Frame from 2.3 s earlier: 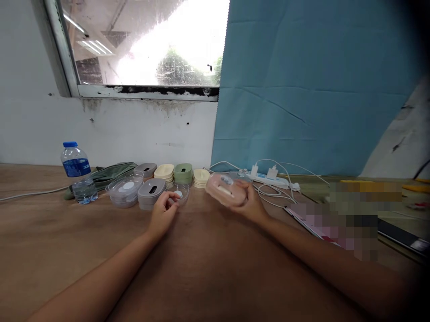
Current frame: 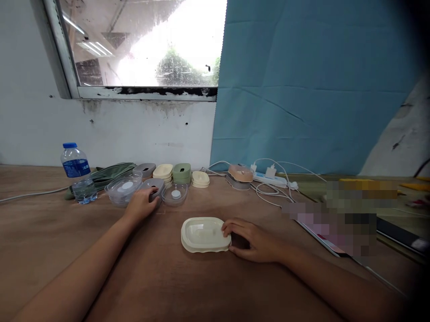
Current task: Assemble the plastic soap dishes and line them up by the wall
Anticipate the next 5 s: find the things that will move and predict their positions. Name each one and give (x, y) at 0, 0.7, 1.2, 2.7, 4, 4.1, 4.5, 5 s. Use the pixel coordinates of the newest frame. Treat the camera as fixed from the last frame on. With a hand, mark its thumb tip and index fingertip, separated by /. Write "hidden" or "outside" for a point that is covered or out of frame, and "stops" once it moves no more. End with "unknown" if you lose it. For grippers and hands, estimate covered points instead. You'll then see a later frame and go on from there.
cream soap dish base: (205, 234) (212, 236) (214, 244) stops
gray slotted soap dish insert: (153, 188) (157, 182) (214, 224) (213, 235) stops
clear lid with round sticker: (175, 193) (175, 193) (175, 193) (175, 193) (205, 198) (210, 210) (215, 220) (213, 226)
left hand: (158, 197)/(160, 190) (164, 191)/(166, 184) (199, 239)/(210, 233) (189, 222)/(200, 215) (178, 204)/(179, 198) (182, 211)/(183, 206) (189, 218)/(191, 212) (190, 226)/(191, 214)
right hand: (234, 247)/(225, 238) (237, 252)/(232, 240) (235, 252)/(223, 215) (240, 262)/(217, 230) (237, 242)/(234, 206) (237, 239)/(237, 211) (234, 245)/(228, 212) (236, 246)/(221, 214)

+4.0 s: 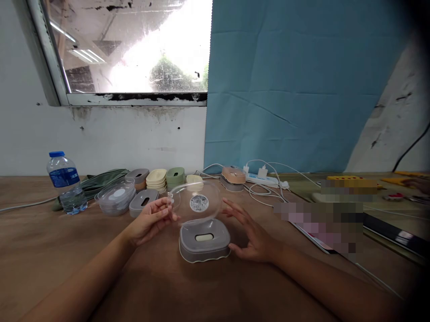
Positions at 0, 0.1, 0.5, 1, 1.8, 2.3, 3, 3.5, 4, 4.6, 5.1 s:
cream soap dish base: (204, 250) (204, 250) (204, 250) (204, 250) (208, 251) (220, 219) hidden hidden hidden hidden hidden
gray slotted soap dish insert: (204, 240) (204, 240) (204, 240) (204, 240) (207, 240) (220, 212) (211, 182) stops
clear lid with round sticker: (196, 202) (200, 214) (206, 225) (204, 231) (207, 233) (221, 206) (211, 179) (214, 178) stops
cream soap dish base: (194, 182) (194, 182) (194, 182) (194, 182) (194, 182) (194, 182) (194, 182) (191, 182) (197, 203) (200, 236) (201, 244)
gray slotted soap dish insert: (143, 202) (143, 202) (143, 202) (143, 202) (143, 202) (143, 202) (143, 202) (143, 202) (145, 202) (160, 183) (201, 229)
left hand: (169, 210)/(170, 203) (172, 217)/(174, 211) (180, 224)/(183, 217) (182, 231)/(183, 219) (183, 235)/(190, 224) (178, 229)/(186, 228) (170, 223)/(179, 223) (162, 210)/(167, 211) (149, 212)/(149, 204) (162, 203)/(164, 197) (181, 243)/(188, 233)
right hand: (229, 245)/(225, 209) (229, 242)/(227, 214) (227, 248)/(219, 215) (228, 249)/(213, 218) (231, 258)/(214, 222) (229, 225)/(228, 203) (210, 186)/(212, 180) (194, 191)/(194, 186) (210, 216)/(205, 214) (233, 234)/(215, 222) (238, 238)/(218, 215)

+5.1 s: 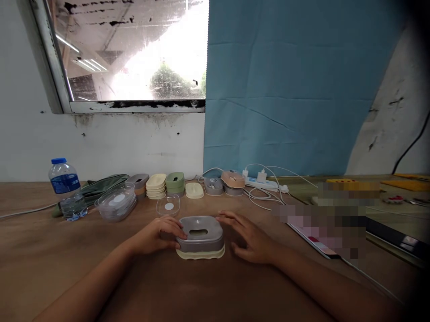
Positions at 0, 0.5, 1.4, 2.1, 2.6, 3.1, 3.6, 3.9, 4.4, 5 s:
gray slotted soap dish insert: (200, 234) (200, 237) (200, 238) (199, 242) stops
clear lid with round sticker: (169, 206) (169, 206) (168, 200) (201, 224) (202, 228) (199, 221) (201, 224) (200, 228) (201, 232) (201, 233)
left hand: (180, 249)/(187, 239) (173, 228)/(182, 215) (161, 203)/(158, 199) (178, 220)/(179, 218) (179, 223)/(181, 222) (179, 222)/(177, 221) (181, 225)/(178, 223) (179, 227)/(176, 228) (181, 229)/(181, 224) (181, 236)/(187, 227)
right hand: (237, 243)/(217, 221) (233, 253)/(216, 237) (228, 256)/(216, 241) (226, 257)/(215, 241) (227, 258)/(215, 235) (223, 240)/(216, 215) (224, 239)/(215, 216) (223, 250)/(213, 218) (224, 257)/(213, 221) (225, 258)/(213, 224)

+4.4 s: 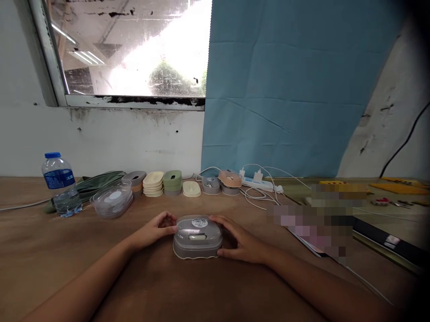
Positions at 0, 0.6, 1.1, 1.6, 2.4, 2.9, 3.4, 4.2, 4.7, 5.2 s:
cream soap dish base: (198, 250) (197, 250) (199, 254) (201, 254) (200, 210) hidden hidden hidden hidden hidden
gray slotted soap dish insert: (198, 240) (197, 240) (199, 244) (201, 244) (202, 204) (210, 179) stops
clear lid with round sticker: (198, 230) (198, 231) (199, 234) (201, 235) (203, 199) (210, 175) stops
cream soap dish base: (191, 189) (191, 189) (191, 189) (191, 189) (191, 189) (191, 189) (190, 187) (206, 240) (209, 239) (206, 253)
green slotted soap dish insert: (172, 177) (172, 177) (172, 177) (172, 177) (172, 177) (172, 177) (172, 177) (175, 176) (192, 183) (203, 237)
left hand: (178, 227)/(177, 222) (178, 233)/(184, 225) (179, 248)/(186, 228) (179, 247)/(187, 225) (167, 218)/(170, 217) (167, 220)/(170, 220) (165, 219)/(169, 220) (178, 184)/(176, 176) (186, 193)/(185, 185) (183, 254)/(193, 244)
right hand: (220, 254)/(210, 219) (221, 256)/(210, 222) (224, 262)/(213, 228) (225, 266)/(218, 231) (208, 220)/(204, 200) (206, 182)/(208, 173) (190, 200)/(190, 194) (231, 241)/(223, 245) (230, 237)/(216, 222) (227, 259)/(208, 236)

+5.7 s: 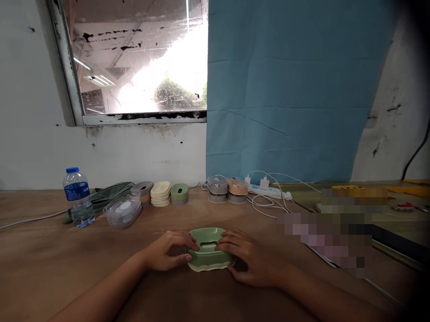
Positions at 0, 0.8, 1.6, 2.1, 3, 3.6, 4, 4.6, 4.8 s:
clear lid with round sticker: (123, 208) (125, 204) (127, 203) (199, 226) (208, 241) (209, 241) (210, 241) (211, 244) (211, 244)
left hand: (192, 260)/(201, 253) (140, 207)/(142, 201) (132, 199)/(129, 201) (179, 212)/(182, 220) (191, 246)/(192, 224) (194, 277)/(202, 239) (194, 274)/(204, 238) stops
right hand: (235, 268)/(216, 252) (235, 271)/(215, 257) (235, 271)/(215, 257) (231, 259)/(217, 237) (228, 263)/(217, 232) (230, 268)/(218, 234) (230, 271)/(221, 236) (230, 278)/(223, 239) (229, 278)/(224, 239)

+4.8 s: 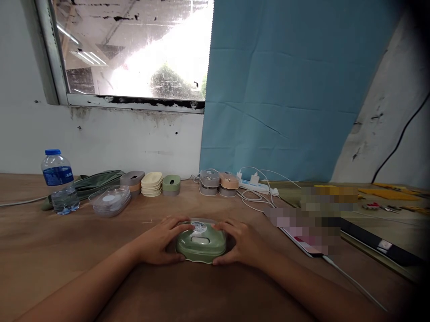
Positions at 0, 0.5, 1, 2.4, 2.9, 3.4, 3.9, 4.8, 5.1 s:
green slotted soap dish insert: (201, 243) (202, 244) (201, 243) (189, 188) (191, 185) stops
clear lid with round sticker: (200, 233) (202, 233) (201, 233) (189, 183) stops
green slotted soap dish insert: (171, 182) (171, 182) (171, 182) (171, 182) (171, 182) (170, 181) (180, 210) (195, 238) (196, 238)
left hand: (182, 262)/(195, 227) (182, 261)/(197, 228) (183, 260)/(197, 228) (166, 225)/(166, 223) (166, 225)/(167, 223) (165, 225)/(167, 223) (152, 214)/(155, 208) (149, 189)/(155, 179) (150, 189)/(156, 182)
right hand: (215, 265)/(212, 229) (215, 269)/(213, 231) (215, 269)/(218, 234) (190, 197)/(189, 189) (177, 190)/(179, 184) (170, 193)/(171, 188) (195, 225)/(191, 217) (213, 261)/(213, 244) (215, 263)/(213, 243)

